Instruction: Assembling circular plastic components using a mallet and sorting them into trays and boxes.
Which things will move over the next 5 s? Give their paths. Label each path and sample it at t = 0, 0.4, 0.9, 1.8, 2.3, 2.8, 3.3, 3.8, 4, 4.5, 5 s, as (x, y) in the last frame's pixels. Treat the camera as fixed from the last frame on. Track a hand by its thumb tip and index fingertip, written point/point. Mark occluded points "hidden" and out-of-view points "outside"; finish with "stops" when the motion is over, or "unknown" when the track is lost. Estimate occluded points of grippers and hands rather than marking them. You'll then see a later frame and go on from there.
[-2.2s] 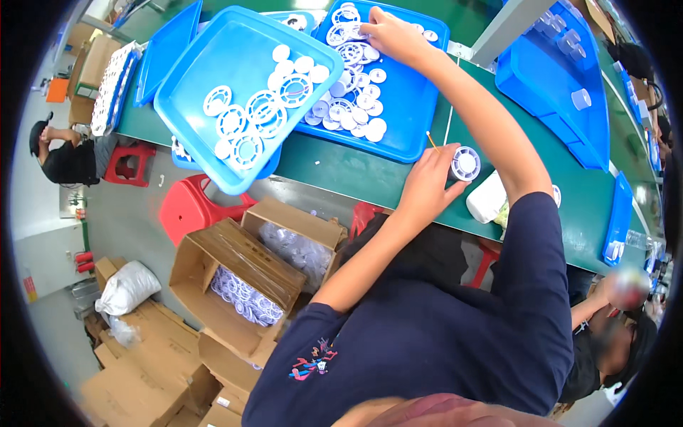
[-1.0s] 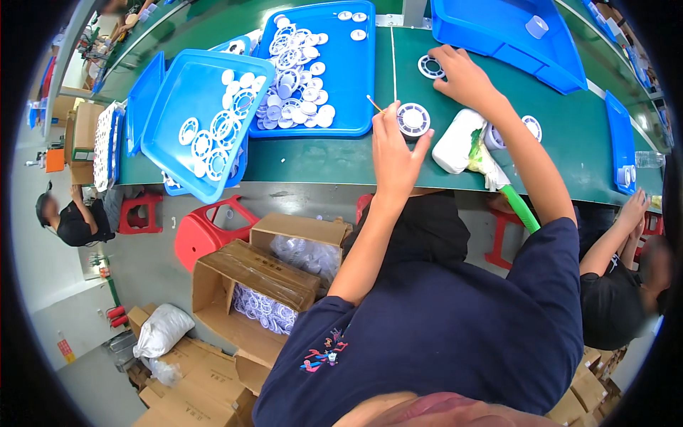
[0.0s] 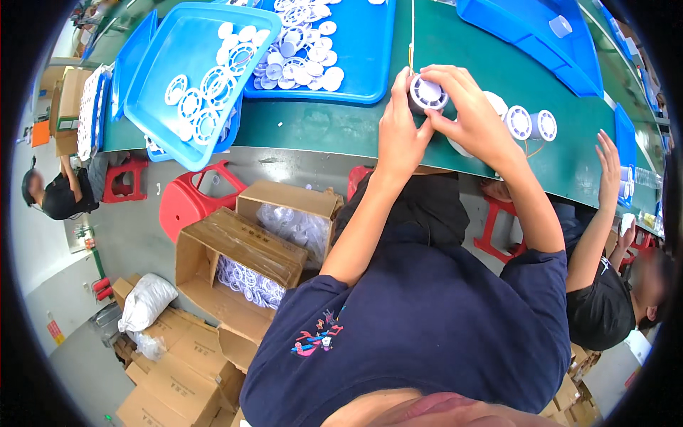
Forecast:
white cylindrical housing with wire: (428, 95) (427, 93) (426, 92) (438, 90) (437, 94) (442, 90) (448, 97) (464, 93) (503, 106) (568, 98) (568, 98)
wrapped mallet with green handle: (495, 109) (495, 109) (493, 146) (497, 135) (488, 124) (484, 103) (485, 91) (428, 105) (471, 110) (539, 108) (558, 86)
left hand: (434, 113)/(403, 69) (440, 120)/(403, 70) (435, 109)/(415, 73) (441, 104)/(421, 71) (445, 105)/(415, 70) (448, 106)/(418, 66) (440, 103)/(421, 62) (392, 171)/(387, 151) (408, 162)/(407, 145) (439, 153)/(436, 144) (290, 211)/(292, 205)
right hand: (433, 111)/(426, 76) (453, 121)/(455, 85) (481, 157)/(492, 138) (499, 130)/(481, 129) (495, 116)/(479, 118) (509, 92)/(486, 113) (494, 75)/(477, 100) (425, 126)/(435, 116) (467, 127)/(482, 120) (541, 126)/(542, 115) (558, 100)/(565, 91)

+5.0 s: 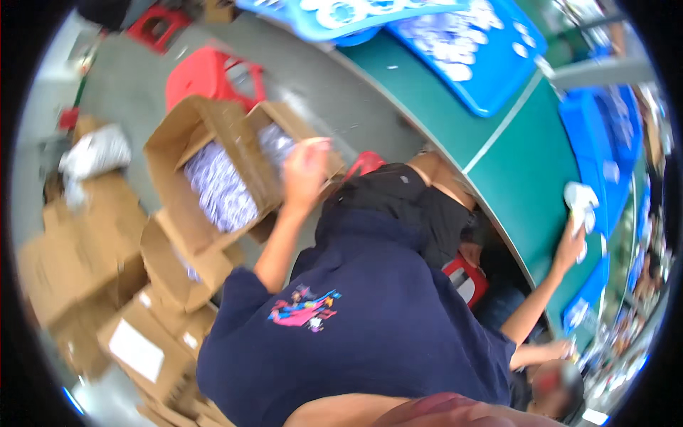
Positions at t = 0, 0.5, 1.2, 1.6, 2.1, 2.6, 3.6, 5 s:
few small white discs: (530, 44) (530, 44) (523, 36) (484, 63) hidden hidden hidden hidden
left hand: (326, 146)/(328, 142) (276, 114)/(280, 110) (477, 58)/(464, 24) (487, 38)/(467, 15) (471, 32)/(471, 9) (505, 20)/(502, 5) (439, 64)/(434, 44) (451, 70)/(447, 45)
right hand: (573, 221)/(582, 218) (570, 211)/(579, 214) (505, 32)/(512, 26) (468, 75)/(476, 60) (490, 37)/(502, 32) (461, 73)/(475, 62) (447, 47)/(437, 33) (453, 34)/(465, 13)

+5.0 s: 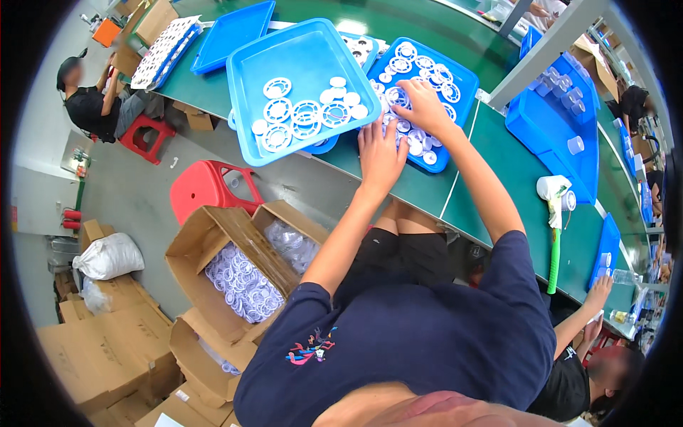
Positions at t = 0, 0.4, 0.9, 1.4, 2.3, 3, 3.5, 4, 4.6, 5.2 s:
cardboard box of white rings: (229, 272) (229, 272) (229, 272) (229, 272) (229, 272) (233, 288) (242, 281) (256, 282) (263, 273) (263, 273)
left hand: (404, 139)/(394, 120) (405, 138)/(388, 113) (399, 135)/(389, 117) (396, 139)/(386, 122) (403, 140)/(391, 121) (288, 277)/(270, 280) (303, 268)/(300, 271) (338, 268)/(327, 264) (243, 287)/(236, 289) (270, 296)/(261, 299)
right hand: (397, 106)/(401, 83) (398, 120)/(401, 106) (387, 96)/(387, 80) (399, 73)/(401, 71) (423, 66)/(427, 61) (412, 96)/(415, 84) (424, 143)/(418, 134) (307, 282)/(304, 277) (304, 279)/(303, 267) (291, 269)/(279, 253)

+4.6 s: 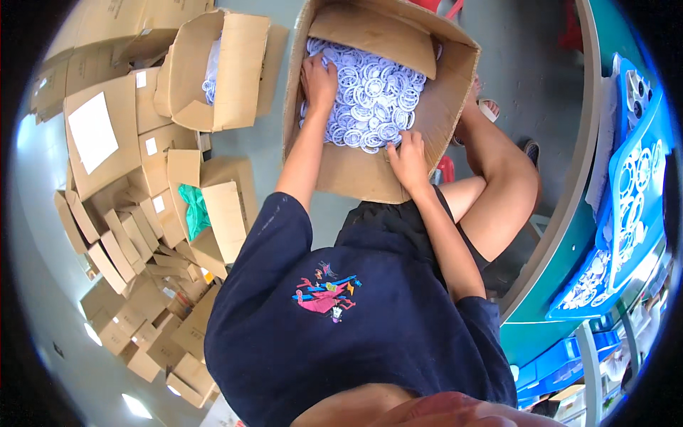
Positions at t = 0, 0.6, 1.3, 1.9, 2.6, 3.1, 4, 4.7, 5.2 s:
handful of white plastic rings: hidden hidden hidden (362, 129) (383, 110) (346, 89) (637, 263) (607, 254) (612, 245)
left hand: (329, 63)/(319, 55) (335, 98)/(323, 88) (345, 117)/(327, 119) (339, 115)/(323, 113) (388, 131)/(374, 117) (370, 133)/(351, 110) (609, 335)/(627, 334) (617, 317)/(627, 318) (568, 349)/(578, 327)
right hand: (386, 142)/(399, 132) (384, 110)/(397, 87) (381, 110)/(400, 108) (387, 110)/(408, 114) (388, 119)/(390, 114) (371, 109)/(373, 94) (624, 318)/(636, 305) (599, 317)/(605, 314) (510, 378)/(503, 380)

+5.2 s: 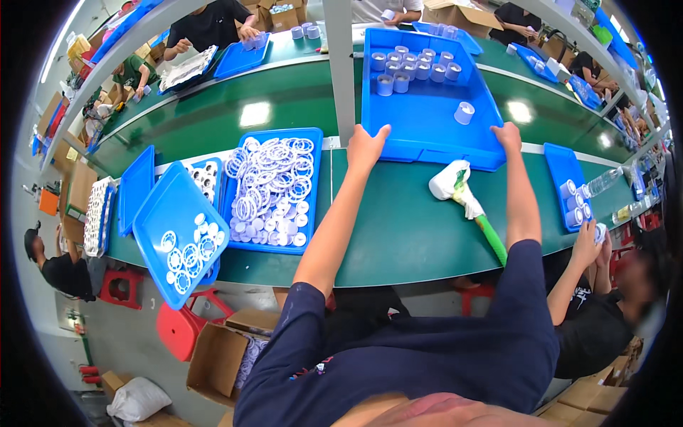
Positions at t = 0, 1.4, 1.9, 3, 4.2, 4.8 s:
large blue plastic bin: (429, 98) (430, 107) (428, 117) stops
white cylindrical housing with wire: hidden hidden hidden (440, 93) (413, 187) (406, 198)
white cylindrical housing with wire: hidden hidden hidden (443, 120) (391, 207) (394, 223)
left hand: (387, 124)/(368, 126) (378, 132)/(374, 131) (373, 192)/(365, 181) (390, 210)/(376, 190) (360, 193)/(344, 178) (401, 229)/(381, 217)
right hand: (498, 129)/(508, 133) (496, 123)/(506, 125) (448, 143)/(435, 117) (453, 110)/(451, 97) (416, 192)/(412, 181) (400, 205)/(404, 181)

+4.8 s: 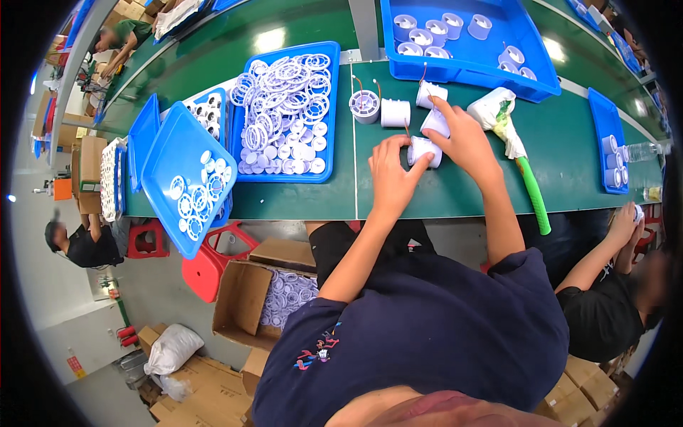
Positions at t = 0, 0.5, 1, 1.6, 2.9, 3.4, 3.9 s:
white cylindrical housing with wire: (395, 113) (395, 113) (398, 92) stops
white cylindrical housing with wire: (424, 153) (358, 135) (350, 132) stops
group of white cylindrical housings: hidden hidden hidden (419, 47) (403, 130) (409, 121) (402, 133)
group of white cylindrical housings: (513, 63) (513, 63) (513, 63) (513, 63) (513, 63) (507, 57) (499, 143)
left hand: (431, 159)/(408, 143) (374, 146)/(359, 123) (407, 102)/(374, 88) (418, 143)/(402, 115) (425, 152)/(408, 115) (425, 156)/(407, 108) (443, 227)/(405, 158)
right hand: (429, 131)/(434, 103) (429, 118)/(447, 96) (432, 86)/(433, 86) (433, 54)/(418, 40) (519, 85)/(521, 75) (507, 58)/(511, 55) (514, 151)/(511, 137)

